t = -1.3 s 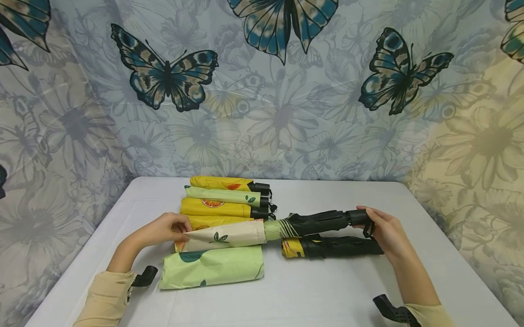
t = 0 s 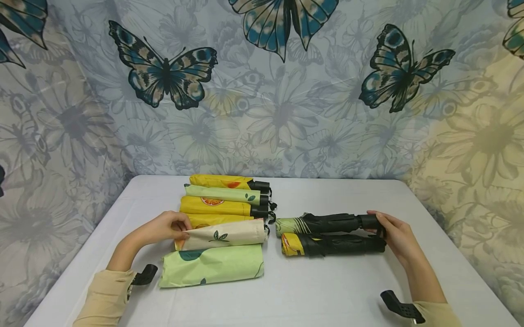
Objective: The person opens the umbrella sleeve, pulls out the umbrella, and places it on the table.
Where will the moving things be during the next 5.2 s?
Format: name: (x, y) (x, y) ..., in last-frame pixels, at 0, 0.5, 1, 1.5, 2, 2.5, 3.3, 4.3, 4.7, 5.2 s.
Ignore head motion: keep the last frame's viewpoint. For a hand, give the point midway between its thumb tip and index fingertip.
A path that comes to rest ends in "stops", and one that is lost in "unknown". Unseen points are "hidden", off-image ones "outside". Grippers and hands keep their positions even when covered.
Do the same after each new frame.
right hand: (379, 213) (375, 214) (375, 214) (377, 217) (377, 214) (379, 207) (350, 198) (299, 200) (286, 203) (272, 209)

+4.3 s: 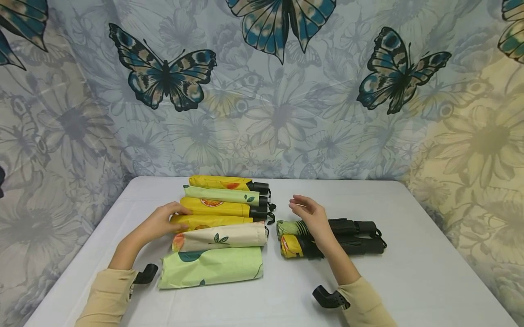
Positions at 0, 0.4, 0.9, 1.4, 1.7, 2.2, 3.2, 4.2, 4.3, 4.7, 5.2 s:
right hand: (298, 201) (285, 204) (271, 209) (265, 214) (264, 218) (262, 224) (264, 228) (269, 221) (270, 220) (278, 218) (287, 218)

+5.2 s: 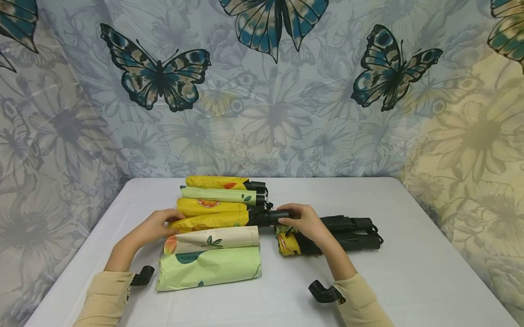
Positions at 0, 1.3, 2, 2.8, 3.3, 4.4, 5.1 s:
black and green folded umbrella: (260, 218) (263, 215) (266, 215) (281, 212) (287, 211) (303, 204) (316, 202)
right hand: (284, 216) (296, 208) (308, 204) (325, 198) (331, 194) (347, 188) (364, 187)

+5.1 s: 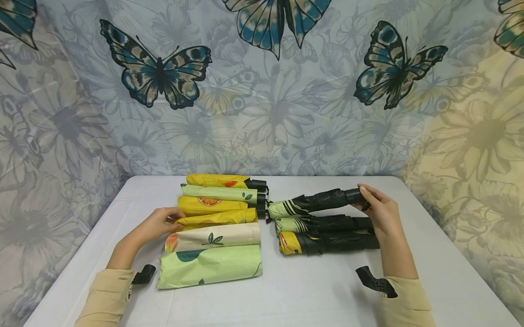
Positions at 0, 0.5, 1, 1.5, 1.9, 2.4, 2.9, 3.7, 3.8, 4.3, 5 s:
left hand: (191, 225) (191, 225) (191, 225) (191, 225) (191, 225) (194, 222) (191, 204) stops
right hand: (366, 186) (370, 192) (370, 195) (369, 199) (368, 203) (368, 204) (369, 193) (329, 185) (324, 185) (306, 187) (272, 197)

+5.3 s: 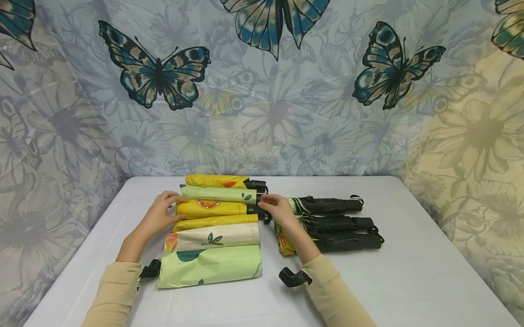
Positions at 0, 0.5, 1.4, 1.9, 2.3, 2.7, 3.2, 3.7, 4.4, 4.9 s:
right hand: (267, 200) (265, 206) (265, 212) (263, 216) (263, 215) (262, 210) (264, 204) (272, 201) (286, 195) (288, 193)

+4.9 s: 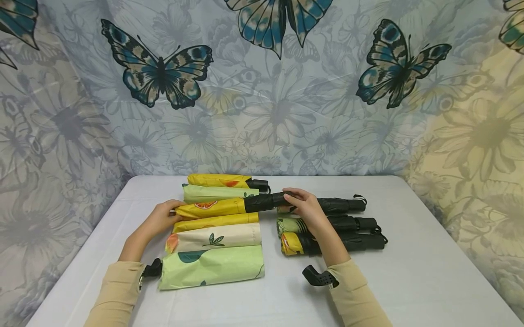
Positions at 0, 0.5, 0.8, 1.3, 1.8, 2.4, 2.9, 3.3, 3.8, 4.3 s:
black and green folded umbrella: (257, 203) (258, 203) (258, 203) (259, 204) (263, 202) (278, 199) (297, 193) (310, 185) (316, 191) (319, 192)
right hand: (290, 193) (294, 192) (294, 191) (298, 192) (311, 189) (325, 182) (346, 176) (360, 172) (362, 179) (365, 177)

